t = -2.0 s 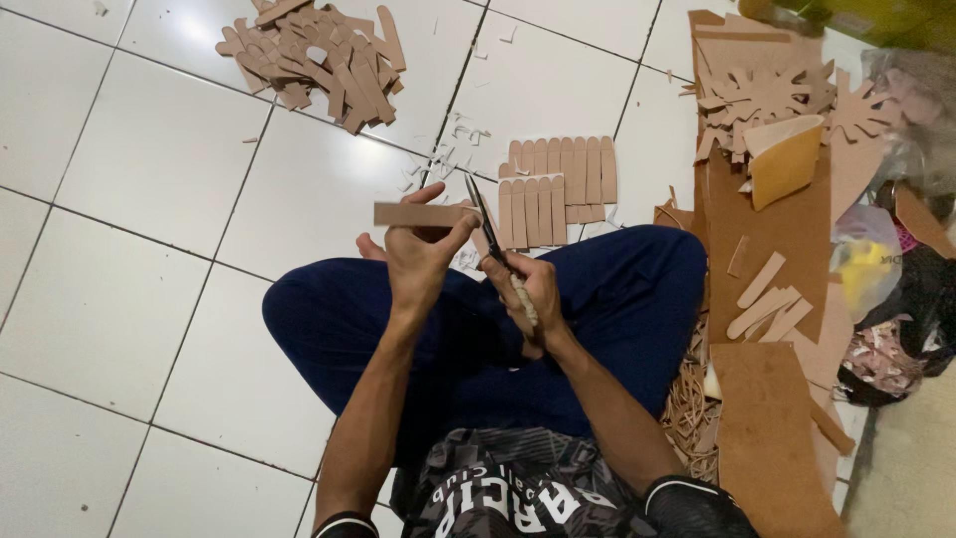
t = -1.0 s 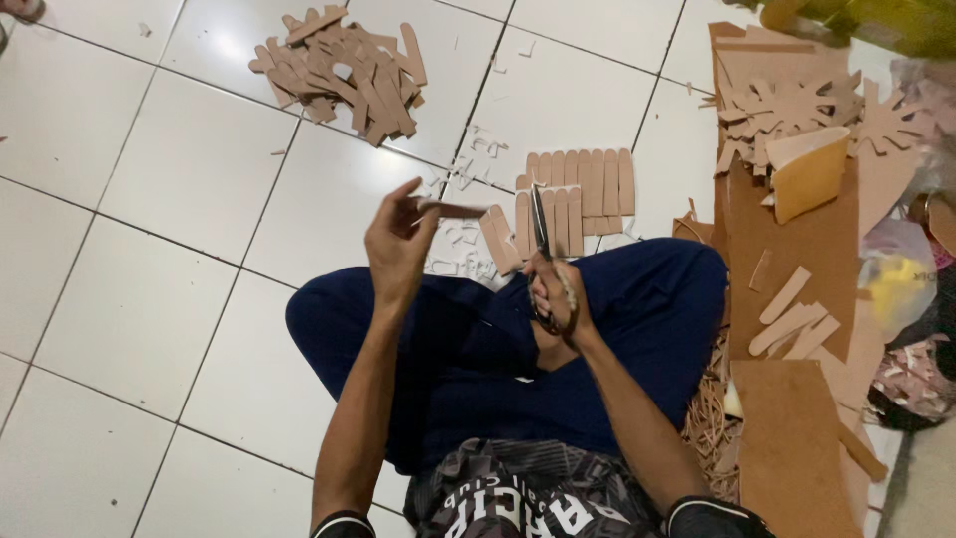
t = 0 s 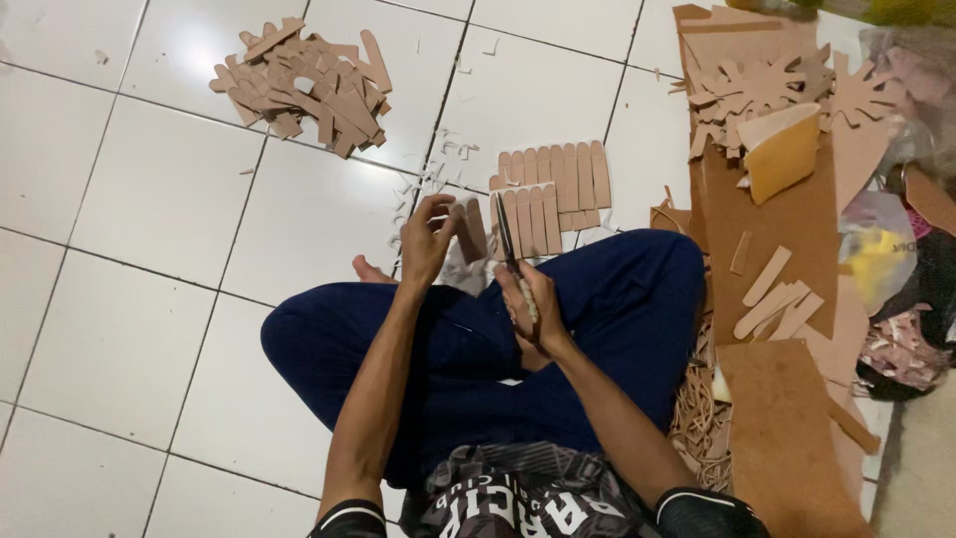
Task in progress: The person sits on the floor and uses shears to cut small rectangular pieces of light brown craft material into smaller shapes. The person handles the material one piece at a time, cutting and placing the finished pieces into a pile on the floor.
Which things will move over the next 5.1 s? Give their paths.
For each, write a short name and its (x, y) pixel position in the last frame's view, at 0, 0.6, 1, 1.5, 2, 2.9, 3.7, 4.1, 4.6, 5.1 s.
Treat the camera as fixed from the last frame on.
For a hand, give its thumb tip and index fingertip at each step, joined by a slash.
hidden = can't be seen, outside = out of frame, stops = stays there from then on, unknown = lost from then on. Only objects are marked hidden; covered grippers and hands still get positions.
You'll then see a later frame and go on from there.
metal shears with wrapped handles: (512, 266) (511, 273) (515, 269) (511, 263) (503, 259) (501, 273) (530, 257) (525, 256) (510, 271) (510, 271)
light brown strip: (463, 233) (494, 259) (481, 270) (478, 287) (447, 257) (442, 192) (386, 166) (382, 179) stops
light brown strip: (476, 227) (500, 232) hidden hidden hidden (486, 258) (486, 258) (484, 267) (481, 274) (478, 292)
left hand: (457, 211)/(449, 195) (470, 217)/(467, 204) (473, 225)/(471, 206) (482, 242)/(483, 224) (483, 238)/(474, 219) (458, 229)/(449, 205) (382, 144)/(345, 120) (488, 230)/(470, 210) (471, 241)/(471, 229) (480, 256)/(475, 239)
right hand: (497, 269)/(500, 282) (487, 276)/(491, 267) (500, 272)/(503, 285) (498, 272)/(497, 262) (489, 269)/(491, 277) (490, 283)/(496, 298) (517, 256)/(511, 276) (514, 258)/(507, 277) (495, 280)/(494, 267) (496, 279)/(498, 278)

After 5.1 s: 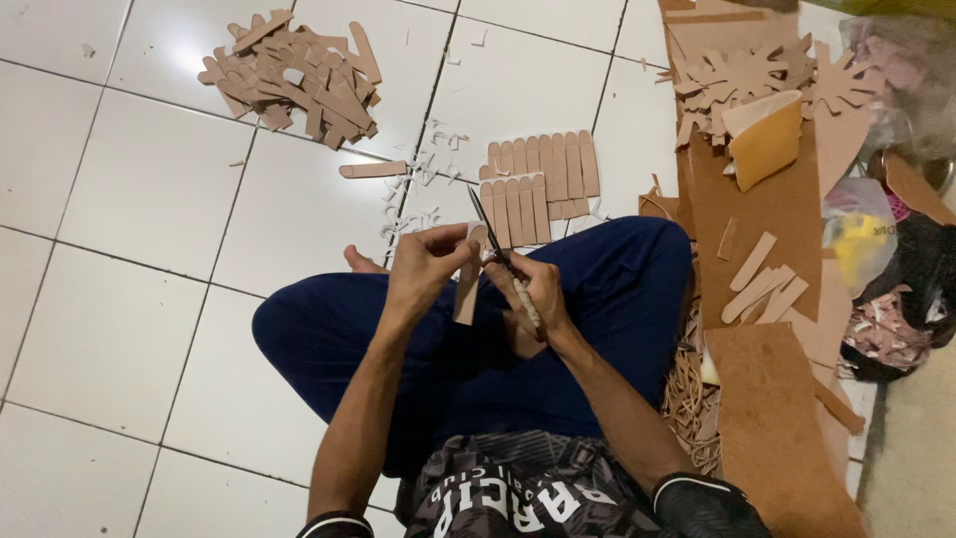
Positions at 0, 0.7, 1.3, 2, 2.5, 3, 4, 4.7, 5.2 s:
metal shears with wrapped handles: (500, 259) (497, 254) (494, 271) (500, 267) (523, 262) (548, 248) (540, 249) hidden hidden
light brown strip: (469, 276) (439, 255) (426, 202) (442, 189) (459, 220) (407, 192) (299, 132) stops
sheet of joined light brown strips: (521, 209) (521, 209) (521, 209) (521, 209) (521, 209) (521, 209) (521, 209) (477, 199) (480, 169)
left hand: (471, 245)/(466, 228) (473, 230)/(470, 220) (456, 231)/(440, 209) (450, 236)/(432, 202) (431, 226)/(419, 206) (335, 129)/(292, 129) (461, 188)/(443, 159) (465, 168)/(455, 158) (479, 166)/(467, 159)
right hand: (487, 267)/(489, 267) (481, 262)/(477, 256) (478, 280)/(485, 290) (487, 288)/(512, 257) (502, 274)/(513, 270) (534, 253)/(526, 262) (525, 252)/(520, 260) (497, 221)/(495, 226) unknown

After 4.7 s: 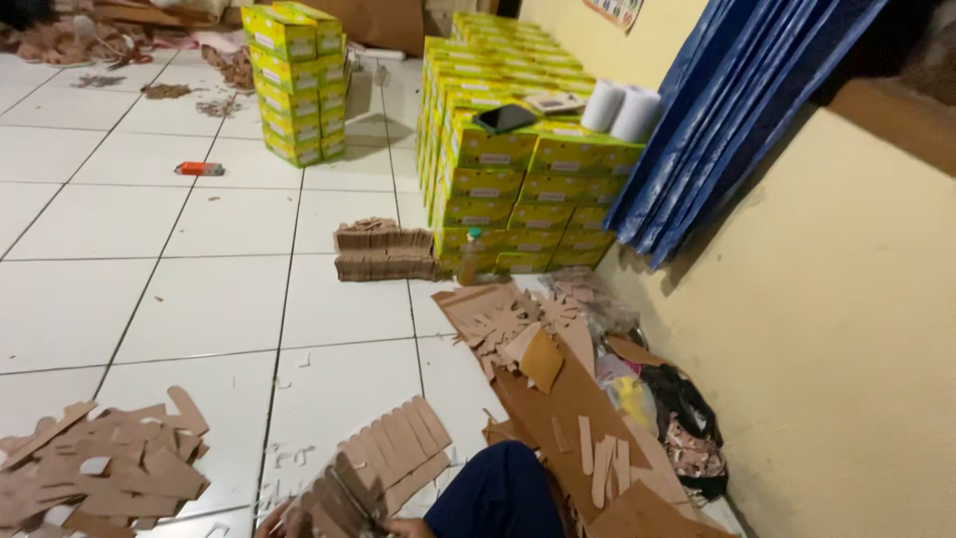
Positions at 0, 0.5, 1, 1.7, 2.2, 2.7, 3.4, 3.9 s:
metal shears with wrapped handles: hidden hidden (380, 529) outside outside outside outside outside
sheet of joined light brown strips: (338, 502) (332, 469) (326, 481) (362, 494) (365, 510) stops
light brown strip: hidden hidden (331, 523) outside outside outside outside (268, 532)
left hand: (315, 475)/(302, 469) (330, 467)/(316, 465) (295, 485)/(287, 477) (308, 521)/(305, 511) outside/(315, 522) outside/(329, 530) outside/(305, 535) outside

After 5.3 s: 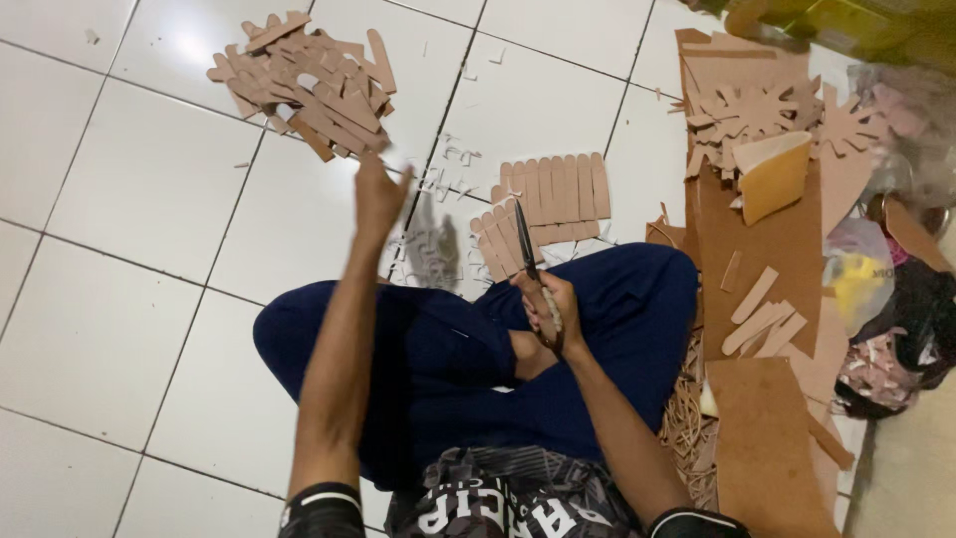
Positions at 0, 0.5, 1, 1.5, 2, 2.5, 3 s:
metal shears with wrapped handles: (533, 273) (520, 275) (513, 298) (510, 283) (503, 272) (509, 274) (500, 269)
sheet of joined light brown strips: (506, 239) (510, 233) (518, 228) (536, 253) (521, 159) stops
light brown strip: (487, 251) (483, 247) (484, 255) (494, 281) (473, 289) (463, 277) (442, 260)
left hand: (414, 161)/(389, 134) (473, 212)/(468, 201) (462, 211)/(459, 198) (477, 234)/(469, 224) (482, 245)/(475, 234) (474, 264)/(453, 213) (482, 247)/(466, 224)
right hand: (518, 276)/(514, 288) (505, 283)/(508, 286) (491, 290)/(499, 271) (494, 285)/(498, 288) (488, 285)/(490, 270) (494, 285)/(494, 287) (485, 278)/(486, 283)

